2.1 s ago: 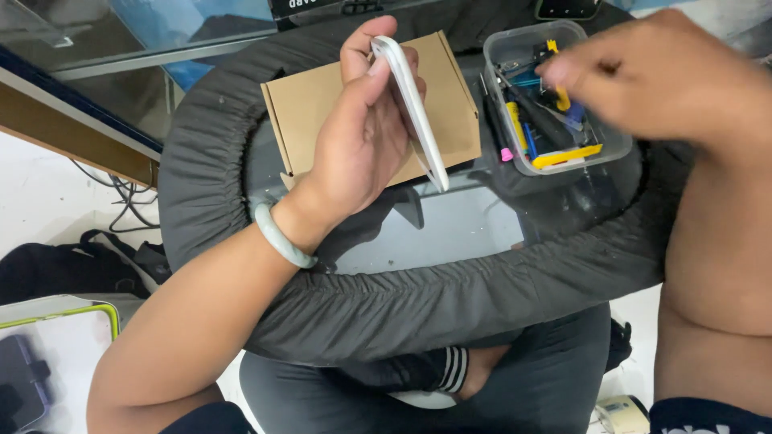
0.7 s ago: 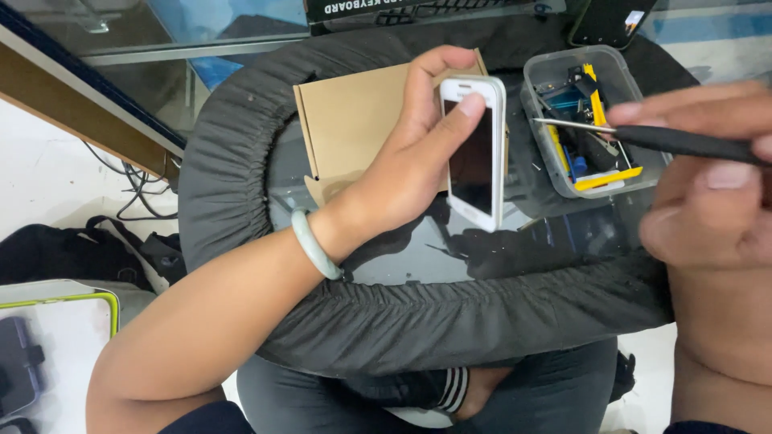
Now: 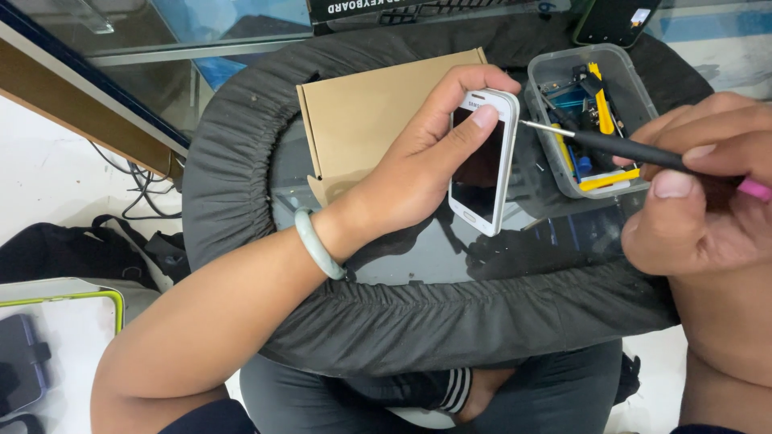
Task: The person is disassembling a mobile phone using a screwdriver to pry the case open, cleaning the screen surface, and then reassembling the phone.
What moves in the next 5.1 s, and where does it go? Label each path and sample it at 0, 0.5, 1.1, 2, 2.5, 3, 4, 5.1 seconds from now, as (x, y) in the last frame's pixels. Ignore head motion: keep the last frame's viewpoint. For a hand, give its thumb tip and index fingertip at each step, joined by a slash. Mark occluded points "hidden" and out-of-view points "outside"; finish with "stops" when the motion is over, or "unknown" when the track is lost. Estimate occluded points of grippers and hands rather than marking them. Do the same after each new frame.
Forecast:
white Samsung smartphone: (482, 162) (486, 155) (492, 165) (483, 153) (478, 156) (478, 149) (480, 153) (445, 118)
black screwdriver with pink cap: (645, 154) (595, 167) (623, 194) (566, 208) (565, 221) (557, 209) (586, 200) (519, 203)
left hand: (487, 111)/(513, 91) (488, 113)/(507, 90) (527, 165)/(521, 111) (517, 153)/(499, 106) (504, 153)/(490, 121) (505, 150)/(491, 114) (516, 153)/(504, 118) (445, 73)/(427, 64)
right hand: (668, 166)/(698, 158) (581, 184)/(621, 183) (541, 144)/(535, 140) (536, 169)/(542, 171) (531, 180)/(510, 160) (533, 166)/(524, 147) (551, 159)/(528, 150) (520, 207)/(517, 185)

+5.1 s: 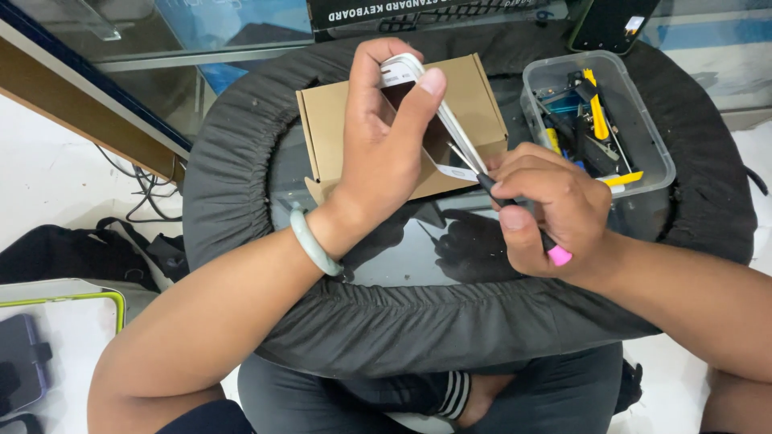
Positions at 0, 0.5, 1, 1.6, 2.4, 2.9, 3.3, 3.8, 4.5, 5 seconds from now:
white Samsung smartphone: (434, 121) (439, 119) (454, 135) (455, 131) (472, 143) (428, 107) (438, 111) (442, 117) (444, 128) (399, 88)
black screwdriver with pink cap: (507, 203) (561, 200) (548, 222) (542, 225) (588, 188) (534, 210) (546, 196) (572, 191) (588, 163) (538, 215)
left hand: (433, 77)/(416, 68) (428, 83)/(417, 65) (446, 110)/(434, 81) (449, 114)/(430, 84) (495, 147)/(462, 99) (442, 100)/(390, 70) (457, 108)/(403, 79) (457, 110)/(418, 76) (467, 115)/(421, 76) (390, 47)/(368, 41)
right hand: (507, 207)/(506, 185) (540, 204)/(540, 180) (534, 227)/(540, 202) (526, 223)/(533, 206) (558, 180)/(545, 183) (530, 212)/(522, 209) (527, 188)/(525, 195) (542, 188)/(537, 195) (557, 155)/(554, 171) (527, 214)/(523, 202)

